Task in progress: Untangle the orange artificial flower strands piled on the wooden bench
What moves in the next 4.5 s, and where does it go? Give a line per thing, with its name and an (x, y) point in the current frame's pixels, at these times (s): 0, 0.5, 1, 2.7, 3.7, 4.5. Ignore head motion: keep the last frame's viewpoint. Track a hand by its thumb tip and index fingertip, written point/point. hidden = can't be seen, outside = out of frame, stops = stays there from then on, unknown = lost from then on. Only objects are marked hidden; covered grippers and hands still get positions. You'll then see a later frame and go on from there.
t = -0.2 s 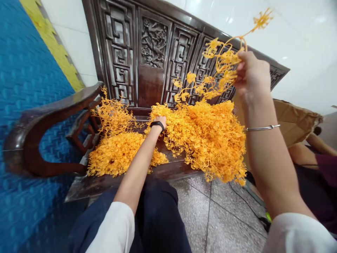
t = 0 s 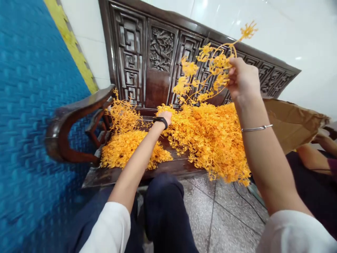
orange artificial flower strand: (211, 69) (152, 110) (141, 125) (144, 129) (149, 127) (154, 122)
left hand: (173, 121)/(171, 117) (137, 185)/(136, 184) (96, 188)/(93, 184) (94, 187)/(91, 183) (101, 178)/(99, 174) (97, 180)/(94, 180)
right hand: (231, 60)/(235, 67) (159, 104)/(166, 114) (146, 127)/(149, 136) (152, 128)/(152, 136) (155, 126)/(156, 133) (160, 124)/(159, 129)

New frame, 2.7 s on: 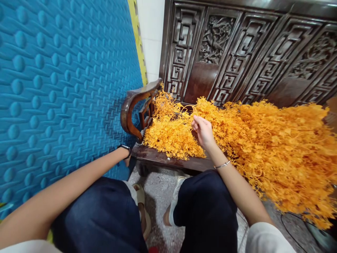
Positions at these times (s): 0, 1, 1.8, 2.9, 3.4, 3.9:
orange artificial flower strand: (186, 117) (192, 115) (198, 110) hidden (197, 117) (170, 126)
left hand: (136, 158)/(133, 155) (141, 153)/(139, 150) (138, 153)/(136, 152) (161, 113)/(175, 123) (163, 103)/(178, 108) (173, 117)/(173, 118)
right hand: (194, 116)/(193, 125) (199, 115)/(197, 123) (204, 113)/(202, 118) unknown

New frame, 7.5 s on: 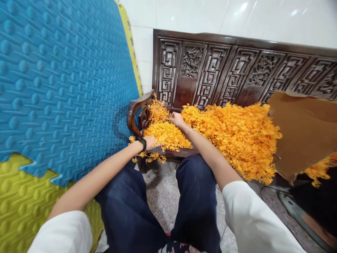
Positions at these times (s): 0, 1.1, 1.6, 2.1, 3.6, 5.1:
orange artificial flower strand: (147, 155) (155, 138) (145, 145) (153, 147) (151, 151) (152, 146)
left hand: (164, 145)/(154, 149) (154, 119)/(161, 120) (158, 122)/(156, 132) (160, 124)/(159, 132) (165, 134)/(155, 145) (164, 129)/(163, 128)
right hand: (171, 119)/(170, 118) (156, 127)/(159, 128) (158, 123)/(159, 122) (162, 121)/(164, 122) (164, 126)/(161, 125) (164, 125)/(164, 126)

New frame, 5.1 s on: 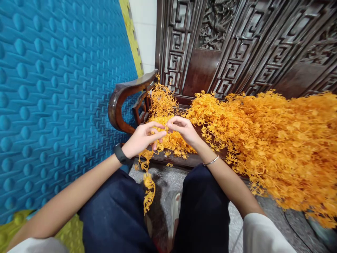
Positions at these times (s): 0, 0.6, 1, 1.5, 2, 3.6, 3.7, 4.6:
orange artificial flower strand: (147, 162) (145, 151) (136, 151) (135, 154) (132, 145) (114, 172) (110, 177) (119, 166)
left hand: (168, 134)/(166, 130) (148, 115)/(148, 116) (134, 111)/(134, 108) (133, 113)/(132, 109) (111, 107)/(110, 104) (141, 147)/(139, 146) (138, 151)/(137, 149) (135, 141)/(134, 142)
right hand: (168, 126)/(169, 127) (166, 129)/(167, 129) (166, 129)/(167, 130) (148, 147)/(145, 131) (154, 125)/(154, 123) unknown

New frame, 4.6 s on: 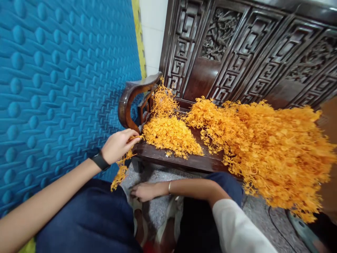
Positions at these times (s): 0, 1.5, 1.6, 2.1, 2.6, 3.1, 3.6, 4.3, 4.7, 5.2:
orange artificial flower strand: (124, 162) (148, 154) (148, 153) (146, 157) (143, 153) (146, 152) (142, 153) (140, 151) (141, 150) (145, 150)
left hand: (141, 138)/(139, 139) (164, 128)/(157, 130) (164, 127)/(158, 128) (161, 129)/(158, 134) (157, 134)/(155, 130) (161, 129)/(157, 126) (158, 127)/(153, 130) (154, 128)/(150, 127) (155, 130)/(151, 126) (159, 129)/(155, 126)
right hand: (140, 201)/(136, 199) (171, 116)/(170, 116) (170, 114)/(167, 117) (170, 114)/(172, 120) (174, 116)/(173, 116) (162, 122)/(160, 122) (160, 129)/(159, 127) (174, 116)/(176, 115) (170, 116)/(171, 119) (154, 136)/(156, 132)

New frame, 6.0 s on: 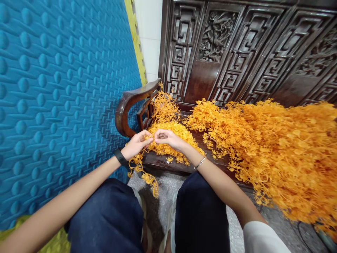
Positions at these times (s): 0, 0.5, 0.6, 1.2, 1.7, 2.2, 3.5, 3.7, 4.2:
orange artificial flower strand: (139, 160) (133, 163) (135, 163) (146, 160) (152, 160) (146, 159) (141, 166) stops
left hand: (158, 140)/(152, 139) (151, 138)/(144, 137) (152, 138)/(145, 137) (155, 130)/(152, 132) (156, 127)/(161, 130) (163, 140)/(161, 137) (162, 141)/(159, 143) stops
right hand: (153, 143)/(155, 140) (179, 119)/(183, 120) (175, 121)/(178, 123) (161, 125)/(162, 128) (152, 139)/(149, 128) (160, 131)/(162, 126) (184, 130)/(182, 128) (178, 131)/(176, 129) (168, 133)/(167, 126)

